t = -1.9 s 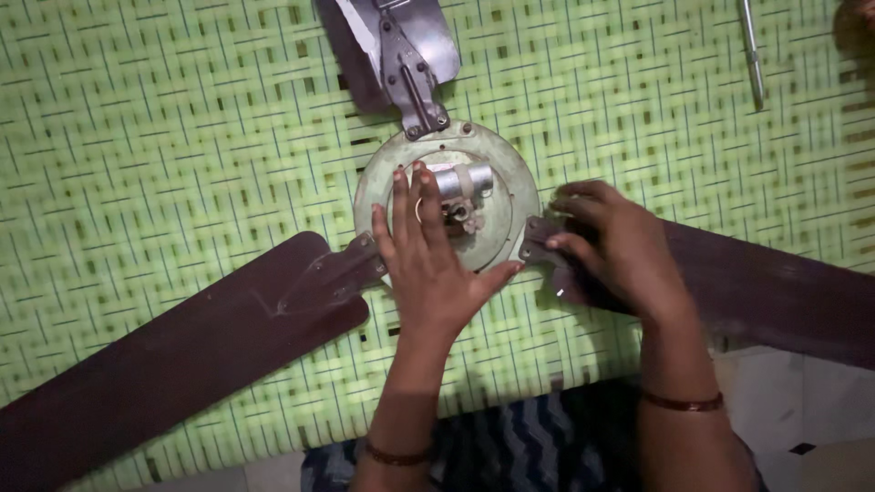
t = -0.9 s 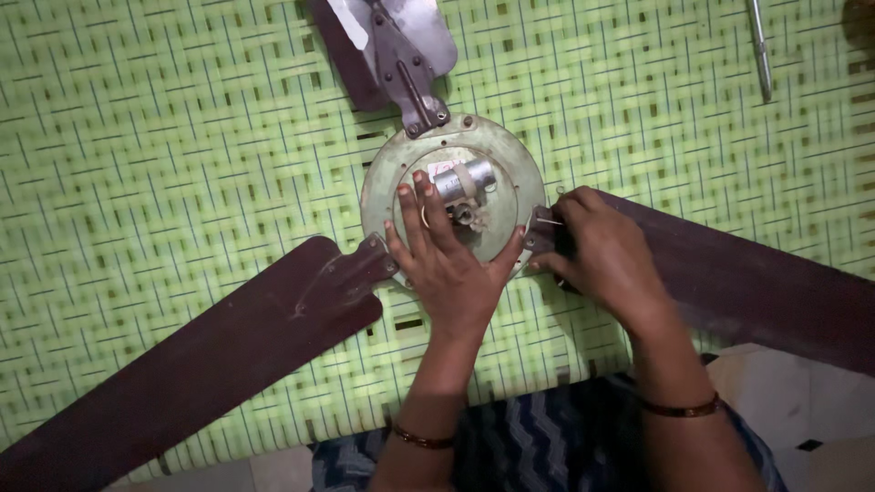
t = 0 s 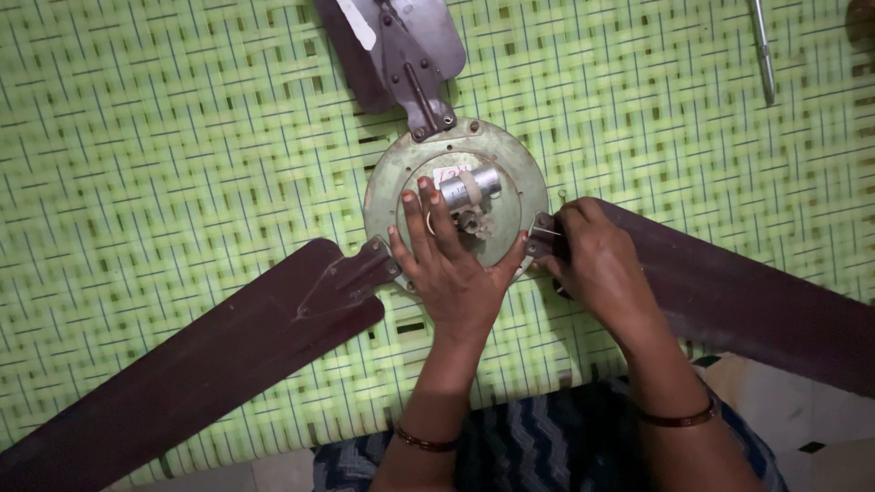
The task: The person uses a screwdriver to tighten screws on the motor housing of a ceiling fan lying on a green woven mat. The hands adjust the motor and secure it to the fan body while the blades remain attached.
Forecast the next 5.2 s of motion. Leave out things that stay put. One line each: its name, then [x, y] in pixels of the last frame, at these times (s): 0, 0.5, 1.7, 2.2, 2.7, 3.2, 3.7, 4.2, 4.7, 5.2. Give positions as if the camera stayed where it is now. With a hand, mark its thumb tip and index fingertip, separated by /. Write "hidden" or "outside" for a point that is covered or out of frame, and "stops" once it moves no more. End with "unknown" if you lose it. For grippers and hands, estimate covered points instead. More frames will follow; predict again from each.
small dark-handled screwdriver: [561, 235] [559, 233] [598, 203] [595, 201] [589, 205] [584, 211] [576, 214] [579, 213] [575, 217] [575, 222]
right hand: [541, 266]/[559, 225] [541, 263]/[556, 221] [593, 207]/[591, 198] [588, 198]/[587, 199] [583, 202]/[581, 199] [572, 210]/[576, 202] [575, 208]/[569, 205] [581, 211]/[586, 199] [580, 215]/[582, 204] [581, 220]/[587, 230]

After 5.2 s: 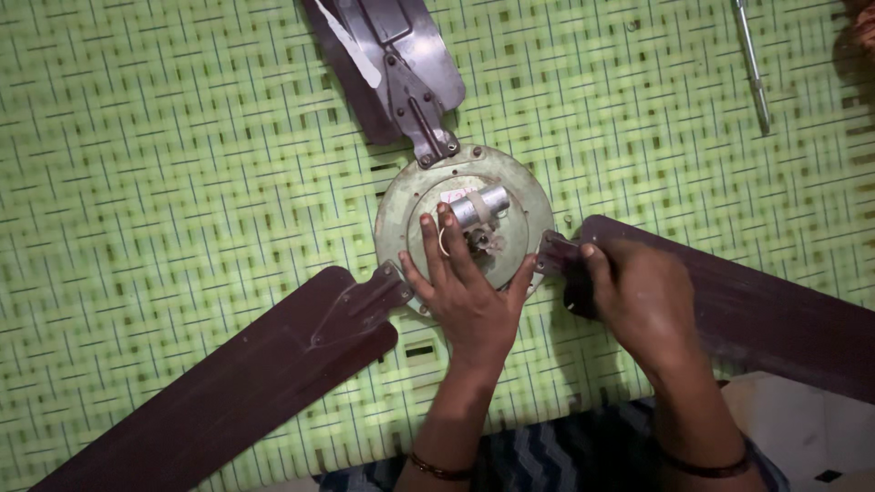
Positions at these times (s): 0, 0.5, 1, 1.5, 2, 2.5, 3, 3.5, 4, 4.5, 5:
small dark-handled screwdriver: [581, 247] [581, 246] [578, 247] [574, 246] [581, 248] [570, 244] [571, 244] [596, 219] [587, 217] [624, 222] [531, 253]
left hand: [535, 262]/[449, 218] [537, 262]/[448, 218] [535, 261]/[448, 219] [535, 262]/[451, 218] [538, 262]/[448, 219] [532, 262]/[457, 215] [533, 263]/[455, 217] [537, 263]/[448, 215] [534, 263]/[450, 213] [528, 264]/[448, 216] [531, 264]/[522, 252]
right hand: [587, 246]/[593, 256] [585, 247]/[595, 244] [579, 254]/[584, 248] [575, 258]/[577, 243] [587, 255]/[592, 251] [569, 249]/[575, 249] [571, 281]/[580, 252] [605, 227]/[600, 218] [592, 225]/[590, 217] [617, 223]/[619, 218] [550, 271]/[548, 260]

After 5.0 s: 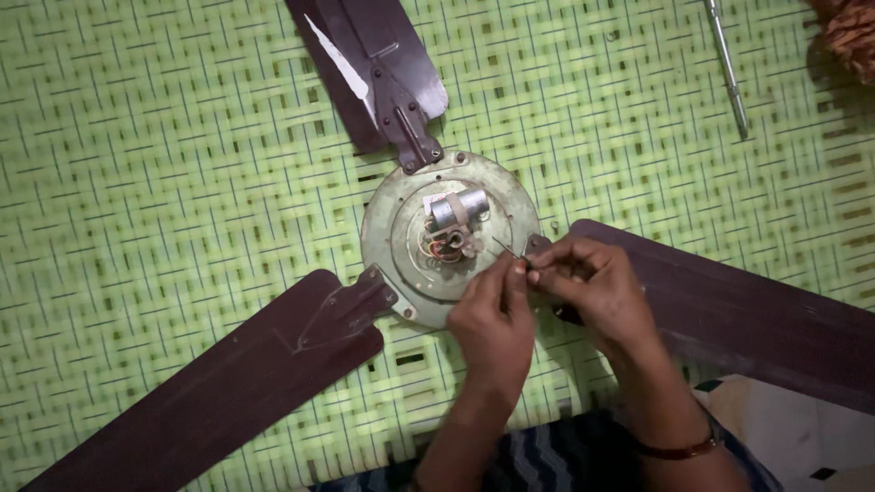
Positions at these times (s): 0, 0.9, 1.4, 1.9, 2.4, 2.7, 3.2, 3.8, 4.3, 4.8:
three-blade ceiling fan: [451, 239] [445, 246] [419, 246] stops
small dark-handled screwdriver: [520, 258] [489, 287] [474, 297] [492, 278] [483, 271] [485, 270] [495, 268] stops
left hand: [519, 269]/[511, 258] [495, 294]/[490, 278] [490, 294]/[474, 287] [499, 277]/[498, 255] [492, 271]/[483, 249] [492, 269]/[482, 244] [499, 269]/[496, 242] [497, 271]/[490, 247] stops
right hand: [539, 275]/[537, 265] [553, 253]/[554, 244] [524, 262]/[525, 255] stops

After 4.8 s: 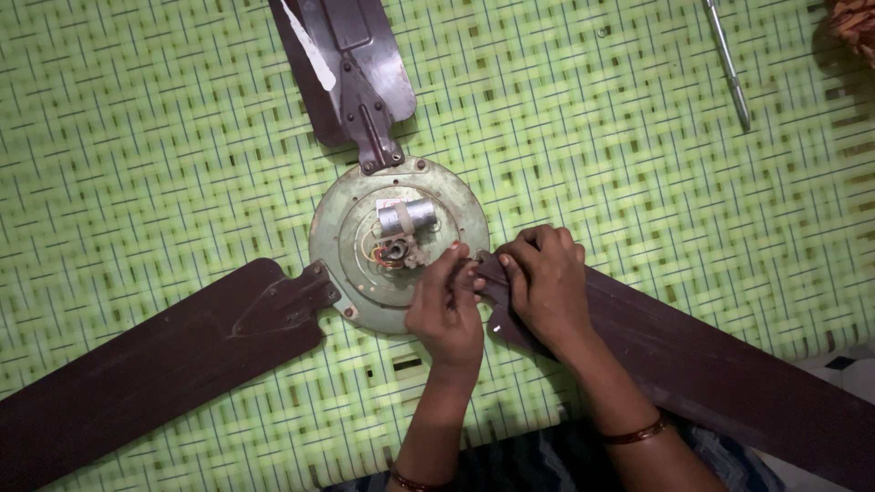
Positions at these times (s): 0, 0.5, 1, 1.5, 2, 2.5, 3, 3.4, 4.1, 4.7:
left hand: [465, 266]/[456, 245] [463, 268]/[453, 242] [475, 266]/[458, 245] [464, 267]/[454, 247] [475, 267]/[463, 250] [474, 265]/[458, 243] [475, 266]/[457, 240] [476, 268]/[467, 254] stops

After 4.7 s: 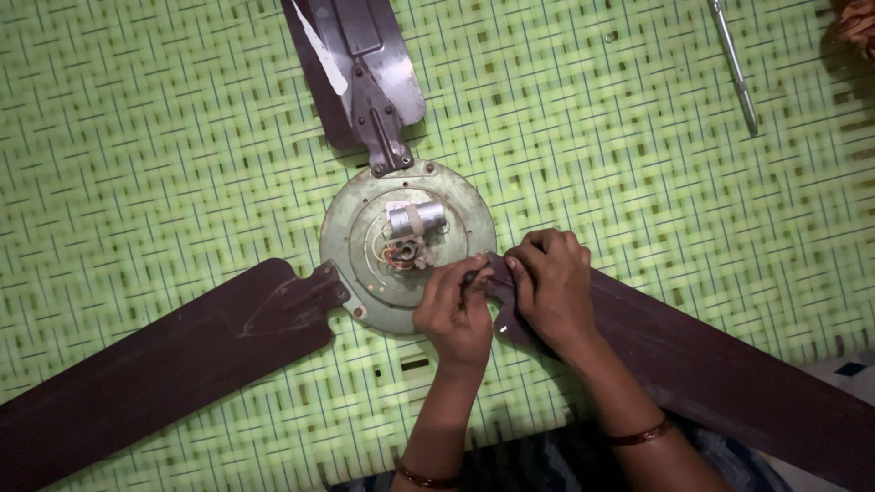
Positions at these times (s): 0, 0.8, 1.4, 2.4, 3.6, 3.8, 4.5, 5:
left hand: [478, 267]/[475, 257] [483, 270]/[483, 251] [459, 287]/[459, 240] [459, 269]/[454, 236] [459, 274]/[476, 253] [458, 276]/[474, 257] [468, 270]/[468, 258] [460, 265]/[451, 236]

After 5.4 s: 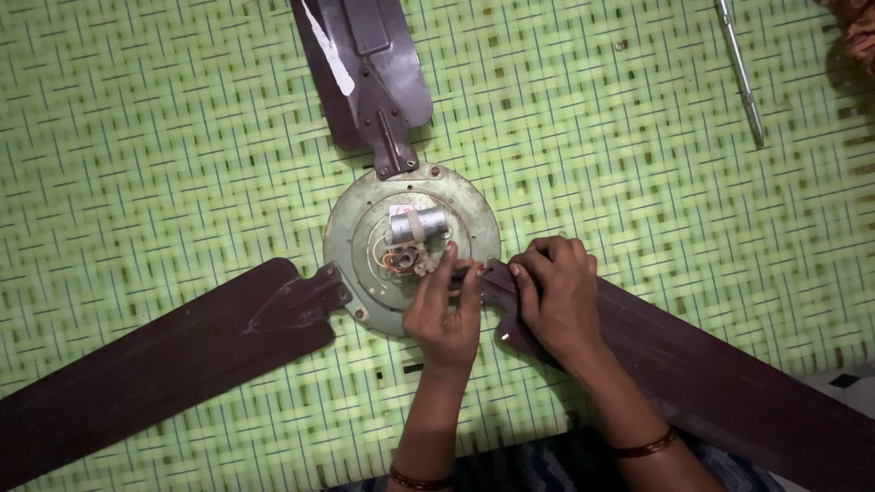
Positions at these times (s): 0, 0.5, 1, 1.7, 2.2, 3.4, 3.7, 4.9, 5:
small dark-handled screwdriver: [465, 272] [471, 271] [470, 271] [474, 272] [478, 271] [477, 286] [477, 288] [458, 273] [457, 274]
left hand: [473, 266]/[452, 241] [469, 268]/[459, 241] [469, 266]/[468, 249] [474, 268]/[477, 251] [475, 271]/[485, 246] [470, 281]/[481, 262] [474, 278]/[481, 264] [469, 267]/[460, 257] [469, 267]/[459, 257]

